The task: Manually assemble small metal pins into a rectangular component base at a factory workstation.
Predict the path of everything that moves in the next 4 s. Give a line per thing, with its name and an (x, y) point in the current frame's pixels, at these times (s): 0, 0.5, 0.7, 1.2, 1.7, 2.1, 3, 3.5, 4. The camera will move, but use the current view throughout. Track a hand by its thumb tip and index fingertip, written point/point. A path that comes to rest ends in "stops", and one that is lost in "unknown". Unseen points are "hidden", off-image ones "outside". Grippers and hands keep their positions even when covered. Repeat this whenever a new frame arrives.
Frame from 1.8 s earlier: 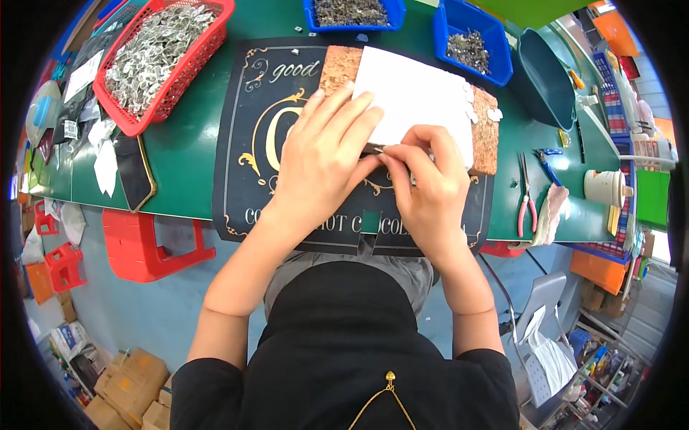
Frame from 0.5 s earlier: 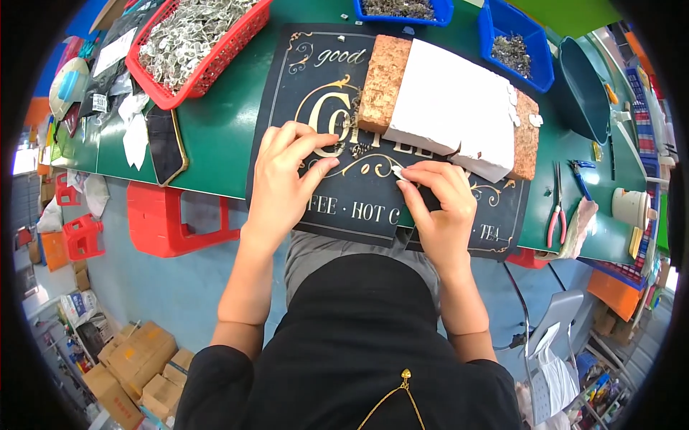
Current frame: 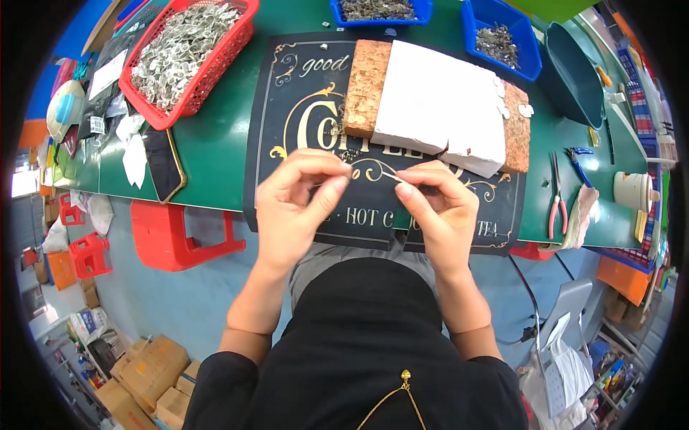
small flat silver metal base: (392, 176) (388, 178) (387, 179) (384, 184) (385, 193) (394, 201) (404, 141) (404, 136) hidden
small dark metal pin clip: (352, 172) (378, 177) (380, 175) (385, 189) hidden hidden hidden hidden hidden
left hand: (343, 181)/(342, 166) (370, 185)/(372, 176) (369, 185)/(377, 176) (380, 189)/(376, 169) (381, 199)/(378, 180) (394, 212)/(386, 193) (397, 147)/(394, 111) (401, 141)/(397, 117) (156, 89)/(148, 84)
right hand: (397, 188)/(398, 175) (391, 191)/(392, 175) (388, 193)/(389, 178) (389, 198)/(390, 183) (396, 205)/(396, 192) (405, 206)/(402, 196) (419, 149)/(427, 142) (419, 144)/(425, 135) (551, 171)/(553, 161)

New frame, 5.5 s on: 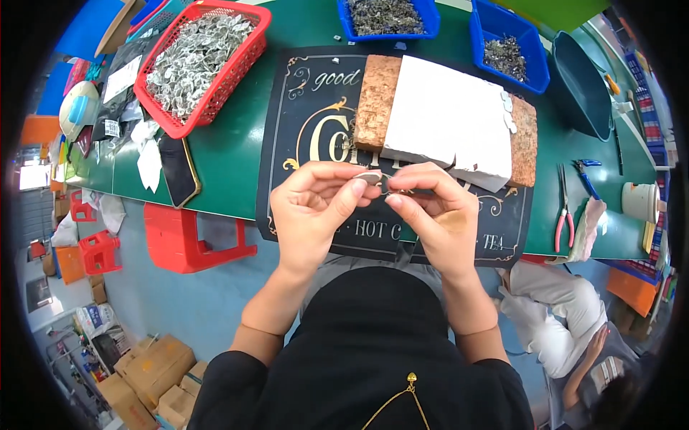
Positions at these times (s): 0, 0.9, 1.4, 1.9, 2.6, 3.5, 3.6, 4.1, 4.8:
small flat silver metal base: (369, 176) (378, 193) (377, 199) (401, 165) (394, 157) (387, 194) (388, 198) (389, 190) (377, 186)
small dark metal pin clip: hidden hidden hidden hidden hidden (334, 140) (335, 144) (345, 162) (373, 186)
left hand: (359, 183)/(357, 167) (363, 205)/(370, 188) (370, 204)/(370, 192) (393, 172)/(399, 131) (316, 122)/(324, 96) (330, 148)/(324, 143) (331, 151)/(323, 145) (331, 161)/(337, 151) (363, 190)/(350, 169)
right hand: (391, 201)/(391, 182) (378, 208)/(383, 169) (379, 211)/(383, 193) (422, 172)/(422, 165) (409, 170)/(410, 162) (387, 205)/(387, 189) (387, 208)/(384, 190) (391, 202)/(392, 182) (382, 200)/(385, 187)

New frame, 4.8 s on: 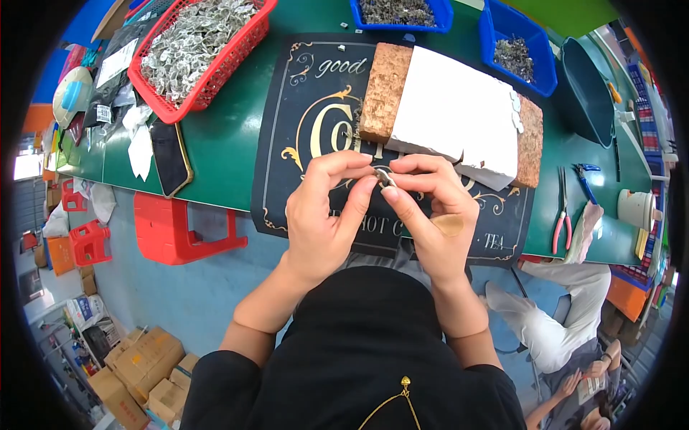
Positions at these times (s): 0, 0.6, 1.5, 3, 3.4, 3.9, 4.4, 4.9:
small flat silver metal base: (384, 177) (383, 181) (400, 181) (412, 138) hidden hidden hidden hidden
small dark metal pin clip: (380, 177) (380, 181) (396, 185) hidden hidden hidden hidden hidden
left hand: (370, 181)/(357, 159) (375, 179)/(367, 154) (391, 193)/(391, 170) (404, 148)/(407, 131) (157, 85)/(147, 80) (317, 126)/(317, 114) (334, 98)/(330, 85) (385, 55)/(384, 46)
right hand: (388, 193)/(392, 179) (383, 198)/(387, 186) (409, 193)/(413, 180) (427, 148)/(431, 138) (555, 197)/(556, 187) (525, 195)/(532, 197) (533, 191)/(525, 192) (537, 202)/(542, 195)

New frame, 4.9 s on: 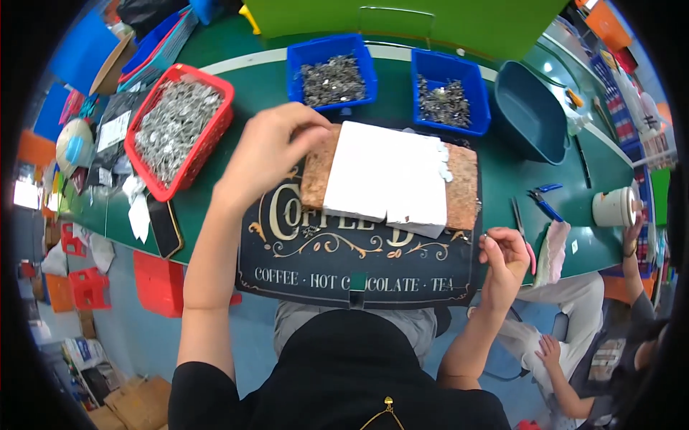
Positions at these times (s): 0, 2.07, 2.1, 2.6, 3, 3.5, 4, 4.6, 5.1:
blue plastic bin of metal pins: (332, 74) (332, 74) (332, 74) (332, 74) (332, 74) (332, 74) (332, 74) (332, 74) (291, 47)
blue plastic bin of metal clips: (449, 94) (449, 94) (449, 94) (449, 94) (449, 94) (449, 94) (412, 84) stops
bunch of flat silver metal bases: hidden (404, 141) (404, 142) (433, 168) (395, 192) stops
left hand: (320, 137)/(321, 127) (331, 118)/(342, 113) (331, 119)/(344, 113) (326, 114)/(340, 107) (356, 149)/(363, 138) (368, 147)/(380, 136) (378, 176)/(376, 166) (331, 69)/(328, 53) (255, 49)/(250, 47)
right hand: (488, 240)/(492, 233) (429, 156)/(415, 140) (425, 156)/(409, 140) (432, 182)/(429, 166) (405, 138)/(410, 130) (409, 184)/(412, 175) (442, 98)/(451, 71) (457, 58)/(468, 60) (455, 71)/(465, 76)

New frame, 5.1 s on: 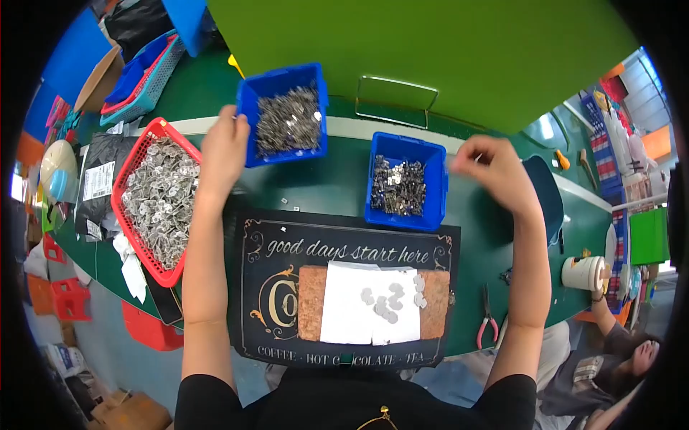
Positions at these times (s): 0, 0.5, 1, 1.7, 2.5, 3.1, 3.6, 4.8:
small flat silver metal base: hidden hidden hidden hidden (380, 333) (341, 354) (330, 357) (337, 354)
blue plastic bin of metal pins: (283, 116) (307, 144) (331, 170) stops
left hand: (244, 115)/(238, 107) (270, 138)/(269, 109) (288, 244)/(290, 220) (375, 329)/(387, 311) (374, 339)/(377, 335) (335, 360)/(337, 347) (323, 364)/(324, 352) (326, 357)/(324, 348)
right hand: (455, 171)/(463, 174) (488, 179)/(487, 170) (486, 225)/(482, 215) (472, 310)/(475, 299) (431, 343)/(441, 338) (351, 364)/(354, 355) (340, 357)/(337, 361) (345, 353)/(349, 353)

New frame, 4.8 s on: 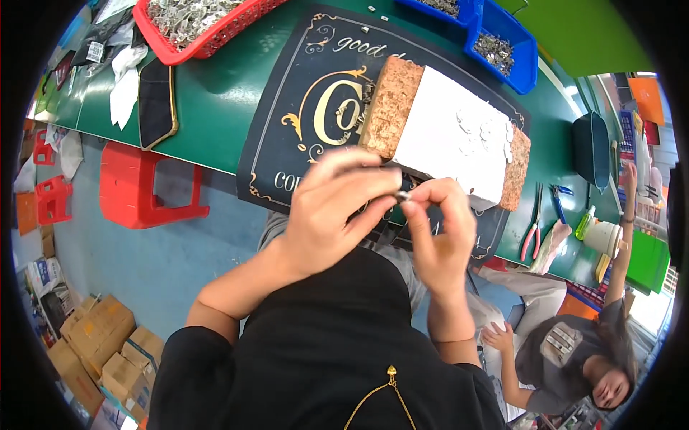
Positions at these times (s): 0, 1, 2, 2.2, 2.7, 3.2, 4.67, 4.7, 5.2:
small flat silver metal base: (402, 196) (393, 205) (390, 193) (385, 185) (380, 189) (375, 191) (379, 202) (378, 204) (390, 211)
small dark metal pin clip: hidden (347, 163) (347, 180) (373, 190) (376, 196) (373, 197) hidden hidden (383, 211)
left hand: (382, 200)/(392, 175) (333, 172)/(336, 155) (340, 177)/(339, 171) (369, 192)/(363, 188) (375, 187)/(362, 195) (371, 182)/(356, 198) (375, 202)/(376, 189) (373, 205)/(375, 191) (383, 223)/(383, 195)
right hand: (409, 199)/(417, 197) (400, 215)/(406, 202) (387, 207)/(394, 192) (384, 203)/(392, 189) (383, 207)/(385, 195) (375, 207)/(382, 199) (378, 213)/(386, 207) (377, 216)/(385, 210) (397, 223)/(399, 216)

